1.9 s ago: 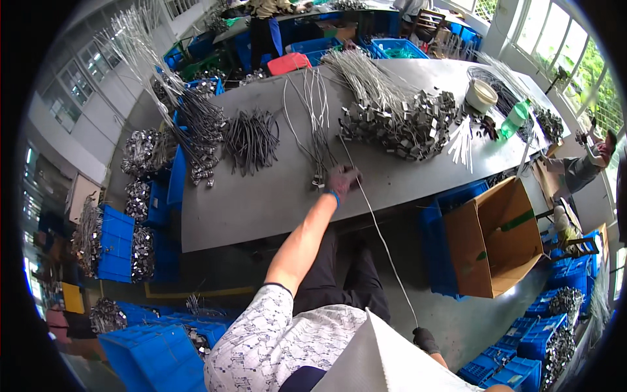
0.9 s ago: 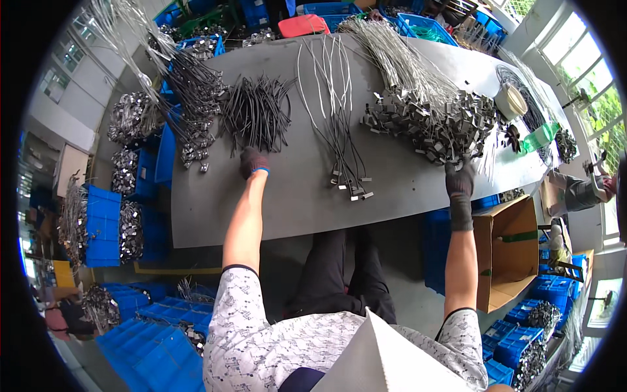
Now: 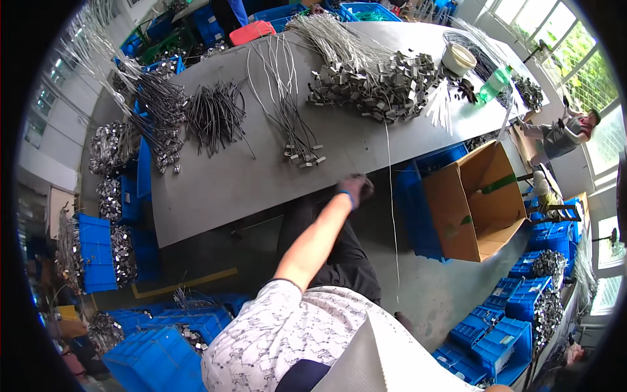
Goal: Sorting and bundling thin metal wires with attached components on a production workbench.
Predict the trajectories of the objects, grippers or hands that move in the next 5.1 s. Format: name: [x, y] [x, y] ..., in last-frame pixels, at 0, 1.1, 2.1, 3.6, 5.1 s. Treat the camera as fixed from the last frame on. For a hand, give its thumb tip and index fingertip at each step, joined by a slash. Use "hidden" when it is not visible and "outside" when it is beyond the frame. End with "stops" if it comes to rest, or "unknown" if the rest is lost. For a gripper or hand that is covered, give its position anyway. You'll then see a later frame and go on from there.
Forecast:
thin metal wire with end clip: [393, 211] [310, 101] hidden hidden hidden
thin metal wire with end clip: hidden hidden [402, 128] [357, 211] hidden
black sleeve tube: [247, 144] [247, 144] [251, 137] [264, 102] hidden
left hand: [366, 178]/[366, 178] [356, 185]/[357, 184] [275, 149]/[276, 156] [302, 121]/[305, 125] [219, 152]/[217, 155]
right hand: [397, 319]/[396, 316] [362, 192]/[364, 185] [405, 207]/[405, 202] [411, 311]/[410, 308] [366, 113]/[370, 115]

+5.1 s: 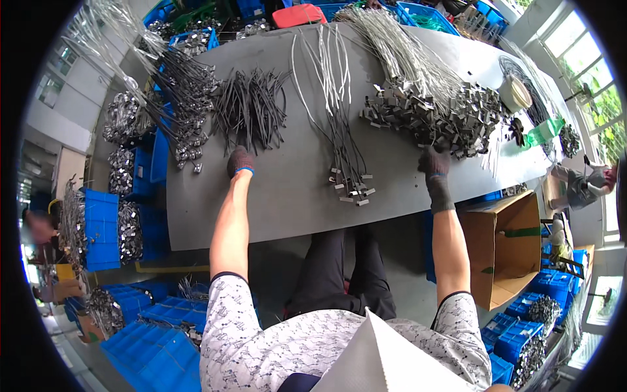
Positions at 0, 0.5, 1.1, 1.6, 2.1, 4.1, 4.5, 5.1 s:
thin metal wire with end clip: hidden [419, 219] [404, 254] [395, 251] [370, 120] hidden hidden hidden
black sleeve tube: hidden [249, 156] [391, 201] [386, 135] [378, 176] hidden hidden hidden
thin metal wire with end clip: hidden hidden hidden hidden hidden [409, 236] [381, 235] [393, 249]
left hand: [246, 152]/[243, 155] [262, 183]/[262, 185] [415, 228]/[414, 229] [397, 166]/[397, 172] [394, 230]/[392, 231] [264, 173]/[259, 174] [275, 189]/[273, 188] [401, 209]/[402, 210]
right hand: [424, 147]/[426, 147] [410, 329]/[409, 331] [403, 354]/[401, 349] [409, 345]/[408, 340] [403, 237]/[406, 225] [403, 346]/[403, 343] [402, 345]/[402, 341] [403, 354]/[401, 350]

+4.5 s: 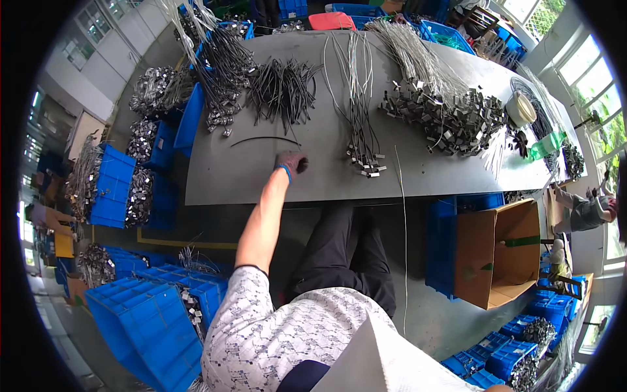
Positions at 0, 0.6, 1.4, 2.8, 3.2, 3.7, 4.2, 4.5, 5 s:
thin metal wire with end clip: [405, 233] [414, 247] [402, 109] hidden hidden hidden hidden hidden hidden
thin metal wire with end clip: hidden hidden hidden [441, 241] [419, 244] [410, 237] [412, 223] stops
black sleeve tube: [265, 137] [265, 137] [265, 137] hidden [453, 204] [455, 135] [416, 124] [396, 88] [407, 81]
left hand: [314, 163]/[313, 163] [423, 191]/[424, 192] [419, 207]/[417, 208] [382, 172]/[383, 172] [435, 203]/[434, 205] [426, 153]/[426, 156] [412, 136]/[413, 136] [405, 134]/[406, 134] [410, 135]/[409, 133]
right hand: [404, 348]/[405, 346] [403, 357]/[401, 352] [418, 226]/[429, 215] [405, 342]/[405, 343] [394, 349]/[393, 345] [404, 338]/[404, 336] [415, 325]/[415, 323] stops

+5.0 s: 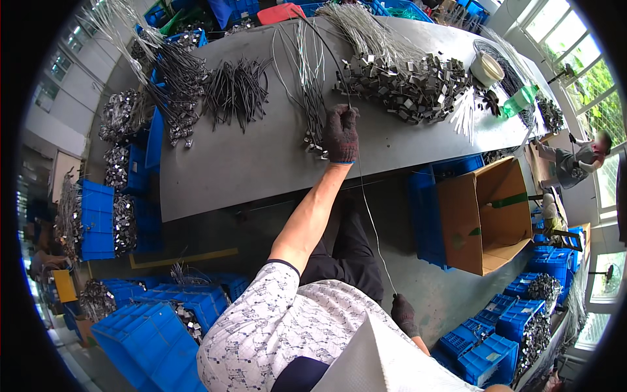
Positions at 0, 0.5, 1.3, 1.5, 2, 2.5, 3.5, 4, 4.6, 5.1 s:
thin metal wire with end clip: [365, 201] [363, 201] [360, 197] [360, 191] [333, 84] [300, 84] hidden hidden hidden hidden
black sleeve tube: [330, 52] [320, 56] [274, 65] [306, 97] [347, 128] [324, 114] hidden hidden hidden hidden
thin metal wire with end clip: hidden hidden hidden hidden hidden hidden [433, 125] [401, 220] [339, 162] [364, 187]
left hand: [351, 111]/[349, 109] [350, 112]/[346, 110] [314, 105]/[321, 106] [322, 123]/[325, 124] [367, 174]/[365, 173] [355, 165]/[352, 168] [238, 131]/[238, 135] [252, 126]/[250, 128] [335, 135]/[338, 133] [340, 85]/[340, 89]
right hand: [396, 301]/[396, 298] [397, 300]/[397, 297] [400, 303]/[399, 301] [397, 298]/[398, 288] [383, 176]/[369, 178] [348, 173]/[359, 160] [424, 168]/[423, 162] [393, 338]/[395, 336] [395, 272]/[392, 269] [397, 294]/[398, 294]

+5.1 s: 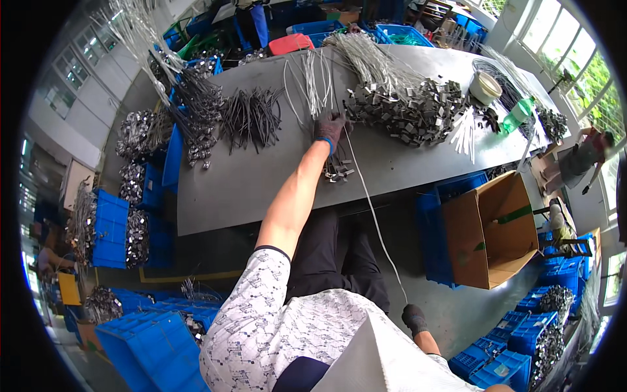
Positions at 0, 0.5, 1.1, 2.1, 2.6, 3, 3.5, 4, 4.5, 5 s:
thin metal wire with end clip: [371, 208] [360, 108] [316, 108] hidden hidden hidden hidden hidden hidden hidden
black sleeve tube: [337, 100] [373, 157] [330, 140] hidden hidden hidden hidden hidden hidden hidden
thin metal wire with end clip: hidden hidden hidden [388, 118] [387, 114] [404, 117] [416, 205] [394, 233] [377, 221] [355, 120]
black sleeve tube: hidden hidden hidden hidden [253, 155] [268, 154] [312, 150] [370, 147] [334, 97] [364, 148]
left hand: [347, 114]/[347, 118] [388, 205]/[389, 204] [347, 168]/[351, 171] [261, 155]/[258, 157] [265, 174]/[261, 177] [275, 174]/[274, 176] [364, 173]/[365, 171] [394, 181]/[393, 181] [364, 144]/[363, 145] [385, 183]/[383, 187]
right hand: [405, 313]/[406, 313] [398, 202]/[396, 198] [358, 168]/[364, 159] [401, 145]/[402, 140] [388, 134]/[378, 135] [393, 138]/[390, 139] [410, 330]/[410, 329] [398, 352]/[398, 348] [406, 340]/[405, 336] [388, 241]/[389, 236]

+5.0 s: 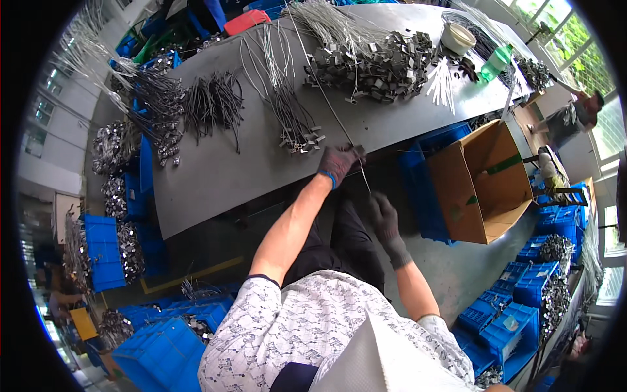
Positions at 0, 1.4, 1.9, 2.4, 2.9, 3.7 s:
thin metal wire with end clip: hidden [382, 105] [397, 202] [372, 189] [315, 67] hidden
black sleeve tube: hidden [249, 121] [347, 136] [298, 57] [338, 115] hidden
left hand: [360, 145]/[359, 149] [287, 139]/[287, 140] [380, 158]/[380, 160] [335, 99]/[337, 102] [355, 163]/[355, 165] [247, 153]/[247, 156]
right hand: [373, 206]/[374, 200] [402, 200]/[403, 198] [396, 311]/[397, 310] [404, 301]/[403, 299] [360, 160]/[357, 154] [355, 163]/[358, 163]

